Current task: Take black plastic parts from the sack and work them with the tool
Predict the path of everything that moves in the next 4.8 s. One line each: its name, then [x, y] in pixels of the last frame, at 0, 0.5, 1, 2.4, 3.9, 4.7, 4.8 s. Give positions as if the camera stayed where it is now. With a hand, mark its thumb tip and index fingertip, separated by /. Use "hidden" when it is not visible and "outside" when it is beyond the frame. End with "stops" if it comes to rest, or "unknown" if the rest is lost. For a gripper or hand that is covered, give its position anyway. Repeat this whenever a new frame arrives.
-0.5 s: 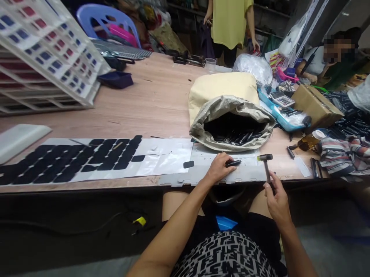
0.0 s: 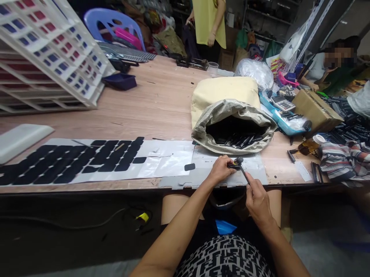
small hammer: [246, 177] [250, 176] [277, 167] [277, 166] [244, 177] [280, 166] [277, 162]
left hand: [234, 170]/[234, 167] [234, 169]/[234, 167] [236, 172]/[237, 170] [232, 147]/[232, 144] [233, 167]/[233, 163] stops
right hand: [250, 186]/[245, 172] [256, 185]/[252, 172] [277, 167]/[275, 160] [273, 167]/[275, 160] [250, 185]/[245, 174] [282, 169]/[279, 163] [278, 165]/[277, 160]

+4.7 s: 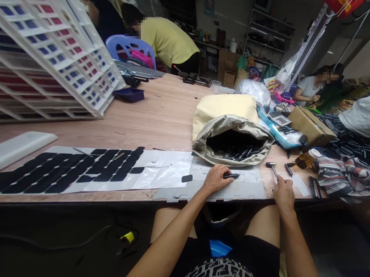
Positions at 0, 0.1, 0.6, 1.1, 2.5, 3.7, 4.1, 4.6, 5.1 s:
small hammer: [277, 179] [274, 174] [271, 172] [271, 173] [241, 191] [275, 174] stops
black plastic part: hidden hidden hidden hidden [229, 177] [236, 209] hidden hidden hidden
left hand: [232, 178]/[230, 175] [233, 180]/[231, 177] [223, 215]/[224, 210] [246, 149]/[247, 145] [231, 179]/[231, 176] [231, 208]/[235, 204] [217, 213]/[224, 209] [244, 172]/[244, 173] [239, 166]/[239, 163]
right hand: [279, 182]/[277, 176] [276, 178]/[274, 173] [270, 173]/[271, 167] [270, 174]/[270, 168] [246, 200]/[241, 189] [273, 176]/[274, 171] stops

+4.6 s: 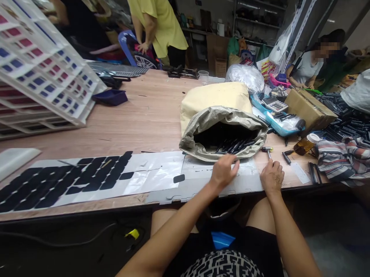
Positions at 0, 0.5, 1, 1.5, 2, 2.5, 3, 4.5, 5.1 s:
small hammer: [271, 164] [271, 164] [275, 166] [234, 187] [257, 177] [272, 162] [272, 163] [273, 164] [240, 182]
black plastic part: hidden [231, 158] [225, 172] [222, 173] [225, 172] [237, 219] hidden hidden hidden
left hand: [238, 165]/[239, 166] [232, 159]/[232, 157] [226, 175]/[227, 171] [226, 174]/[227, 172] [226, 174]/[227, 171] [230, 216]/[235, 211] [223, 212]/[229, 207] [227, 175]/[226, 171] [227, 174]/[228, 169]
right hand: [268, 167]/[271, 161] [268, 167]/[271, 160] [272, 171]/[272, 164] [239, 196]/[233, 186] [256, 184]/[254, 175] [271, 166]/[271, 161] [269, 166]/[271, 161] [271, 165]/[271, 159] [241, 193]/[237, 181]

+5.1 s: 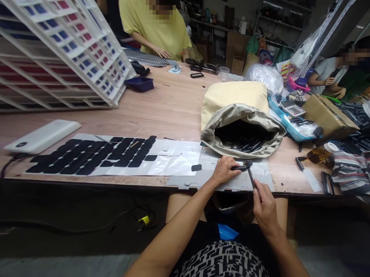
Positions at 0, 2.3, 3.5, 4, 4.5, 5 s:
small hammer: [253, 181] [288, 167] [288, 172] stops
left hand: [240, 171]/[241, 167] [238, 210]/[233, 211] [214, 205]/[216, 205] [243, 164]/[246, 167] [224, 142]/[226, 142] [246, 172]/[249, 168]
right hand: [255, 191]/[252, 180] [284, 169]/[286, 164] unknown

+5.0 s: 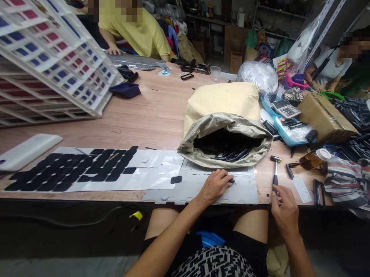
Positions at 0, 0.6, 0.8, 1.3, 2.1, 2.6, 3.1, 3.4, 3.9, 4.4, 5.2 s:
small hammer: [275, 179] [278, 177] [281, 182] [243, 193] [259, 186] [275, 180] [274, 179] [274, 179] [273, 180] [274, 179] [236, 193]
black plastic part: [230, 180] [226, 177] [226, 178] [226, 177] [227, 178] [223, 225] hidden hidden hidden hidden hidden
left hand: [230, 182]/[234, 177] [227, 180]/[227, 173] [226, 180]/[227, 175] [226, 179]/[227, 175] [226, 178]/[228, 176] [218, 226]/[221, 225] unknown
right hand: [274, 194]/[272, 186] [275, 180]/[278, 182] [276, 193]/[279, 189] [242, 209]/[241, 191] [259, 197]/[258, 184] [274, 185]/[275, 176] [273, 186]/[275, 176] [272, 185]/[275, 176] [272, 186]/[274, 176] [273, 185]/[274, 176] [239, 204]/[235, 192]

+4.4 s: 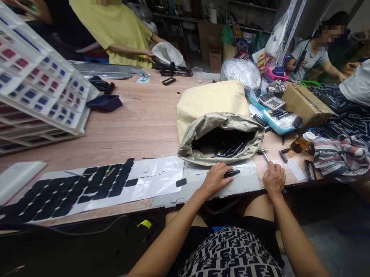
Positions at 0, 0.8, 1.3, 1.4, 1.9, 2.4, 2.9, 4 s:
small hammer: [269, 165] [237, 183] [250, 179] [260, 173] [271, 167] [269, 166] [269, 166] [254, 176]
black plastic part: [231, 173] [230, 172] [231, 172] [231, 172] [238, 205] hidden hidden hidden
black plastic part: hidden hidden hidden hidden hidden hidden [238, 149] [228, 173]
left hand: [232, 177]/[233, 170] [229, 173]/[230, 173] [230, 174]/[230, 170] [230, 174]/[230, 171] [232, 205]/[235, 201] [218, 206]/[220, 205] [237, 151]/[236, 151] [227, 175]/[227, 171]
right hand: [270, 170]/[270, 162] [243, 190]/[238, 181] [254, 185]/[250, 176] [262, 179]/[260, 171] [271, 171]/[271, 164] [271, 171]/[270, 164] [270, 171]/[270, 164] [257, 182]/[254, 171]

